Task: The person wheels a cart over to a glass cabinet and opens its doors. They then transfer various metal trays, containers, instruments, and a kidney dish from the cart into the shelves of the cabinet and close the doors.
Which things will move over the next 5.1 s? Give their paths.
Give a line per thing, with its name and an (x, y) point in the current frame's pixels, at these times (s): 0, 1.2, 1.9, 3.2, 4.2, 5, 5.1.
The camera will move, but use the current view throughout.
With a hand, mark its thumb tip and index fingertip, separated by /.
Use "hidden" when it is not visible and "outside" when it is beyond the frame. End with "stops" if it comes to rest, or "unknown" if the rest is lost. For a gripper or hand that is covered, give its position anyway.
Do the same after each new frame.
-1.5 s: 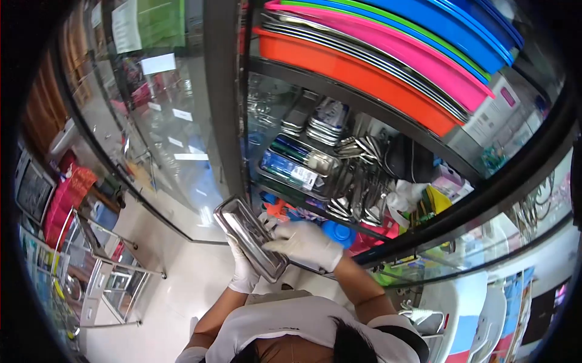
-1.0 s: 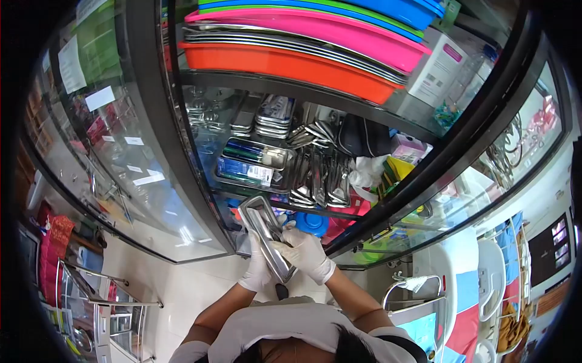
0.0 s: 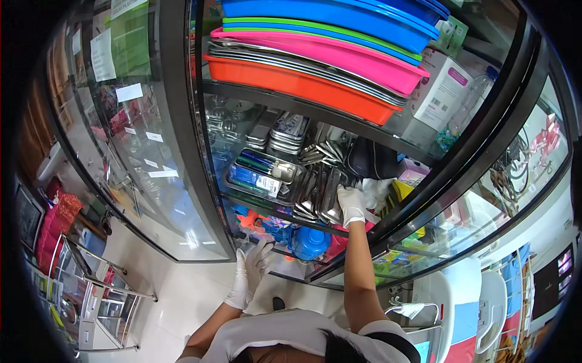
glass cabinet door with one small label: (141, 154) (141, 154) (141, 154) (141, 154) (159, 131) (187, 200) (214, 210)
left hand: (238, 250)/(266, 243) (227, 253)/(255, 246) (177, 274)/(204, 262) (86, 261)/(91, 253) (98, 234)/(107, 233) (129, 301)/(144, 303) (134, 305)/(150, 307)
right hand: (340, 187)/(344, 195) (335, 179)/(345, 193) (218, 214)/(231, 224) (101, 238)/(107, 232) (112, 247)/(118, 237) (149, 306)/(160, 310) (159, 308)/(169, 313)

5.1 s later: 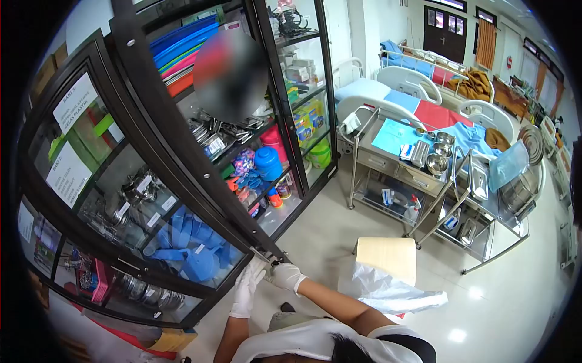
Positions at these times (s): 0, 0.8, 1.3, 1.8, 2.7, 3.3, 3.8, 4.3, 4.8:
glass cabinet door with one small label: (211, 163) (255, 130) (247, 123) (225, 115) (215, 119) (216, 106) (211, 109) (201, 108) (197, 151)
left hand: (248, 268)/(255, 257) (232, 226)/(245, 221) (229, 216)/(243, 212) (225, 184)/(234, 181) (232, 158)/(236, 157) (238, 160)/(241, 161) (244, 177)/(248, 178) (213, 226)/(218, 221) (191, 309)/(192, 301)
right hand: (266, 276)/(276, 274) (312, 210)/(322, 213) (303, 177)/(314, 167) (279, 130)/(291, 116) (261, 110)/(268, 96) (258, 109)/(264, 95) (260, 112)/(263, 98) (197, 169)/(188, 163) (155, 275)/(153, 276)

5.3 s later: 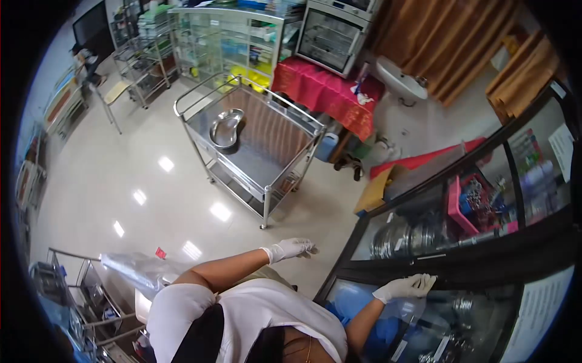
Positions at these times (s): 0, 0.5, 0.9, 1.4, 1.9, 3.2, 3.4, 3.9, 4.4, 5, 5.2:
steel kidney dish: (226, 128) (226, 128) (226, 128) (226, 128) (228, 131) (296, 161) (303, 174) (298, 166) (297, 173) (312, 236) (317, 258)
glass cabinet door with two paper signs: (459, 327) (459, 327) (459, 327) (459, 327) (459, 327) (450, 358) (451, 358) (444, 362) (435, 358) outside outside
left hand: (311, 246)/(315, 251) (301, 219)/(305, 226) (290, 170)/(294, 178) (251, 163)/(257, 167) (215, 127)/(209, 129) (277, 146)/(283, 144) (285, 156)/(292, 153) (282, 148)/(291, 146) (284, 154)/(291, 154) (312, 211)/(319, 213) (321, 234)/(330, 237)
right hand: (421, 275)/(433, 277) (424, 272)/(437, 276) (417, 265)/(429, 271) (415, 269)/(428, 276) (319, 160)/(325, 149) (415, 268)/(423, 269) (418, 269)/(424, 272) (426, 273)/(428, 279) (411, 281)/(404, 282) (260, 341)/(266, 337) (227, 362)/outside

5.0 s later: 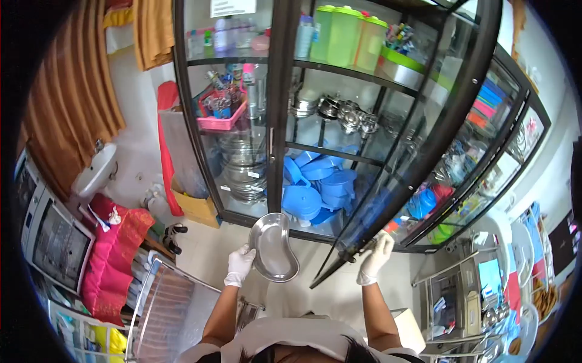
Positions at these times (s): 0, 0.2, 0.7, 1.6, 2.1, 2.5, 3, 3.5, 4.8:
steel kidney dish: (272, 247) (293, 236) (325, 185) (322, 130) (322, 130) (321, 129) (326, 124) (326, 124) hidden
glass cabinet door with two paper signs: (418, 159) (437, 172) (462, 193) (469, 185) (470, 180) (462, 177) (459, 176) (430, 155) (335, 119)
left hand: (251, 252)/(249, 246) (271, 237)/(270, 231) (304, 182)/(302, 177) (308, 123)/(305, 126) (310, 123)/(306, 126) (309, 121)/(302, 123) (325, 165)/(322, 160) (299, 263)/(301, 261) (265, 250)/(266, 247)
right hand: (382, 237)/(376, 236) (409, 249)/(406, 244) (444, 256)/(441, 247) (449, 266)/(455, 259) (451, 264)/(455, 256) (451, 265)/(454, 256) (441, 263)/(442, 252) (389, 256)/(387, 251) (286, 138)/(291, 141)

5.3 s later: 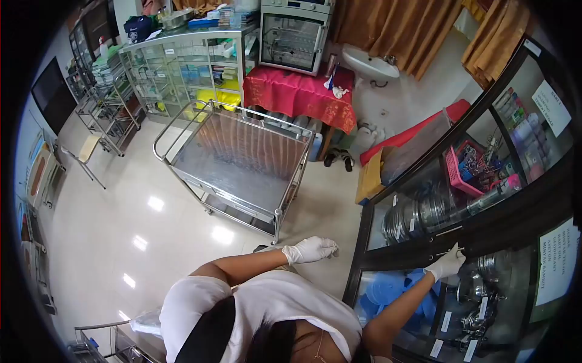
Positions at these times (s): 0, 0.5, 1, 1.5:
glass cabinet door with two paper signs: (482, 295) (485, 301) (492, 309) (495, 305)
left hand: (331, 250)/(336, 253) (301, 257)/(306, 257) (291, 249)/(297, 250) (295, 246)/(301, 250)
right hand: (458, 244)/(454, 252) (456, 246)/(455, 252) (458, 242)/(483, 239) (455, 242)/(482, 237)

